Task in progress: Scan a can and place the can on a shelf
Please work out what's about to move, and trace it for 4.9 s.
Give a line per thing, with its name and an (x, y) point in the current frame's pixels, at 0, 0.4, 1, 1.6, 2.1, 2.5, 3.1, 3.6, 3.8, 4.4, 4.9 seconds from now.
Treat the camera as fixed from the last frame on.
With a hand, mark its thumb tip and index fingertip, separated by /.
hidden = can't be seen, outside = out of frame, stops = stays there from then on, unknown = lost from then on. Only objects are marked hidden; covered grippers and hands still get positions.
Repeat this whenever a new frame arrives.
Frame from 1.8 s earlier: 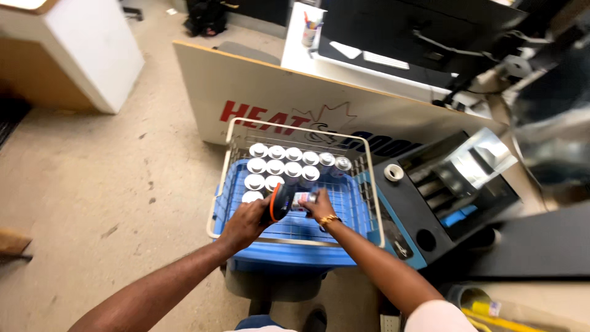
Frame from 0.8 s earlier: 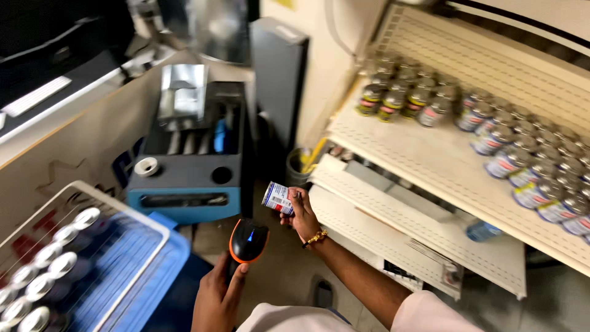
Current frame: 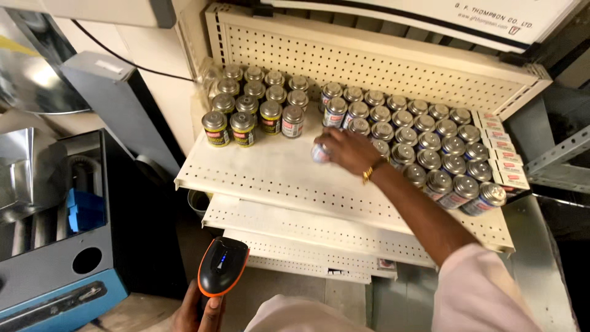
black and orange barcode scanner: (221, 267) (209, 265) outside outside outside outside outside outside outside (184, 320) outside
small can with blue and white label: (322, 151) (333, 131) hidden hidden hidden hidden (347, 134) stops
small can with blue and white label: outside outside outside outside outside outside outside (320, 197) (355, 176) (357, 171) (363, 159)
left hand: (214, 295)/(221, 286) (206, 293)/(213, 293) outside outside outside outside outside outside outside outside outside
right hand: (324, 158)/(317, 143) (333, 139)/(325, 124) (190, 276)/(183, 265) outside outside outside (129, 302)/(142, 302) (320, 180)/(336, 179) (347, 155)/(368, 159) (360, 179)/(361, 157) (379, 155)/(364, 149)

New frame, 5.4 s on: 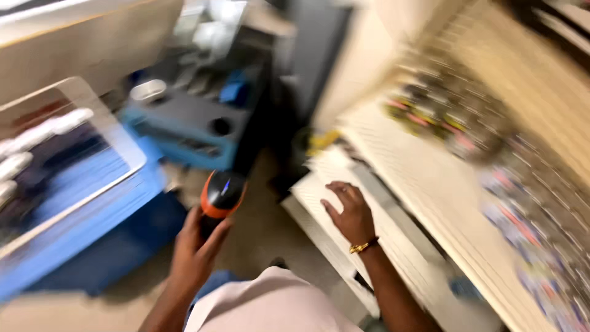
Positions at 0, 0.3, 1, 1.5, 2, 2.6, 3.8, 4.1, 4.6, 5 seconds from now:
black and orange barcode scanner: (223, 195) (101, 211) outside outside (78, 224) (215, 244) (202, 242) (106, 220) outside outside
small can with yellow and black label: outside outside (16, 202) (45, 197) (202, 172) (294, 206) (442, 153) stops
small can with yellow and black label: outside outside outside outside outside outside outside outside outside (19, 230)
left hand: (229, 222)/(221, 215) (124, 234)/(102, 220) (2, 251)/outside outside (50, 254)/(73, 244) (192, 271)/(199, 255) (194, 274)/(191, 267) (113, 253)/(105, 234) outside outside
right hand: (324, 202)/(327, 188) (208, 219)/(200, 205) (51, 212)/(27, 206) (62, 203)/(59, 174) (224, 166)/(214, 178) (313, 203)/(292, 211) (408, 138)/(438, 137) (222, 190)/(236, 166) (18, 247)/(2, 230) (6, 265)/(7, 257)

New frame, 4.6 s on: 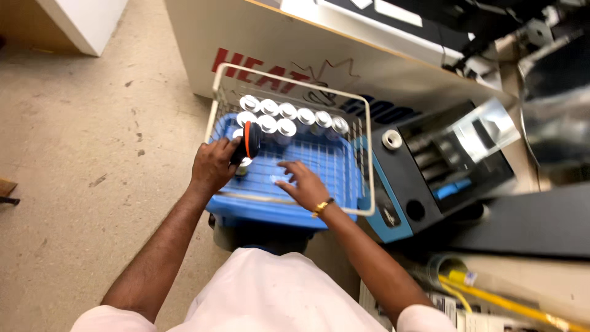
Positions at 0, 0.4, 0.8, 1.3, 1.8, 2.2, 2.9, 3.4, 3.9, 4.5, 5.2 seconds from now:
black and orange barcode scanner: (250, 141) (249, 145) (251, 148) (375, 247) outside outside outside outside outside outside (274, 164)
small can with yellow and black label: (242, 166) (271, 170) (296, 174) (420, 249) outside outside outside outside outside outside hidden
left hand: (241, 160)/(241, 138) (245, 167)/(240, 142) (249, 171)/(245, 150) (358, 264)/(351, 248) outside outside outside outside outside outside (268, 186)/(266, 164)
right hand: (277, 184)/(278, 164) (239, 169)/(240, 162) (300, 177)/(308, 169) (442, 259)/(414, 253) outside outside outside outside outside outside (343, 192)/(360, 176)

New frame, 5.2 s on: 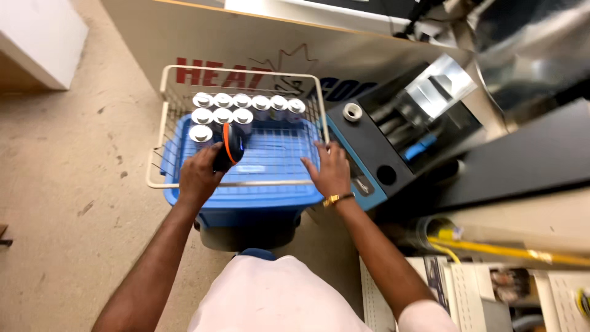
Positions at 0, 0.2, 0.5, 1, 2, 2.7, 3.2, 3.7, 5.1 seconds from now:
black and orange barcode scanner: (231, 145) (224, 148) (230, 153) (231, 157) (407, 298) outside (424, 323) (405, 303) (407, 312)
small can with blue and white label: (295, 110) (295, 110) (301, 113) (303, 124) (462, 328) outside outside outside outside
left hand: (230, 167)/(223, 146) (217, 172)/(214, 149) (225, 174)/(218, 153) (230, 178)/(223, 158) (391, 306)/(385, 306) outside outside/(417, 311) (393, 314)/(389, 303) (398, 324)/(395, 312)
right hand: (304, 160)/(318, 143) (300, 133)/(304, 117) (300, 118)/(295, 105) (300, 136)/(315, 124) (426, 314)/(443, 320) outside outside outside outside

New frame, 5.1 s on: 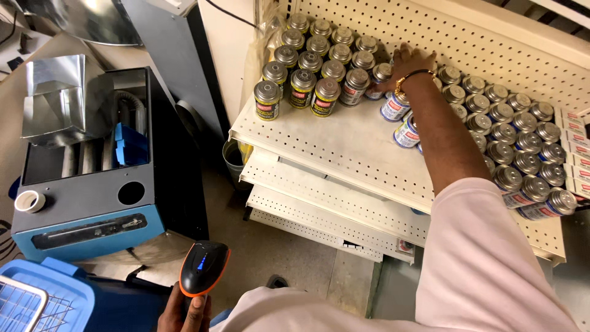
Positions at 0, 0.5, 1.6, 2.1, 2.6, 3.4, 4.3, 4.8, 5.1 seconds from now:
black and orange barcode scanner: (204, 268) (207, 271) (201, 271) (189, 257) (104, 292) outside outside outside (124, 310)
small can with blue and white label: (379, 80) (380, 69) (381, 64) (379, 56) stops
small can with blue and white label: hidden hidden hidden outside outside outside outside (126, 259) (187, 254)
left hand: (199, 292)/(204, 278) (201, 296)/(202, 277) (197, 294)/(197, 271) (195, 282)/(200, 279) (125, 318)/(123, 307) outside outside outside outside/(121, 322)
right hand: (371, 91)/(397, 49) (386, 79)/(382, 53) (387, 71)/(392, 55) unknown

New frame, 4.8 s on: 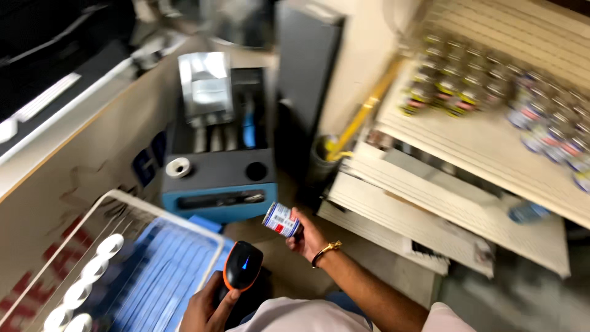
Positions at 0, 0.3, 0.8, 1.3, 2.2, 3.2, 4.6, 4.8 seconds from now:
black and orange barcode scanner: (242, 267) (297, 257) (383, 240) (436, 228) (431, 147) (451, 150) (452, 163) (448, 171)
small can with blue and white label: (282, 220) (332, 223) (438, 225) (526, 196) (512, 148) (510, 125) (518, 89) (533, 84)
left hand: (239, 292)/(235, 291) (293, 278)/(290, 268) (380, 261)/(372, 243) (433, 246)/(421, 234) (426, 156)/(423, 151) (450, 158)/(440, 158) (459, 180)/(440, 177) (462, 189)/(439, 188)
right hand: (293, 208)/(286, 222) (342, 212)/(334, 225) (443, 218)/(441, 228) (527, 207)/(520, 199) (510, 168)/(502, 141) (505, 139)/(498, 120) (504, 105)/(506, 88) (505, 154)/(505, 139)

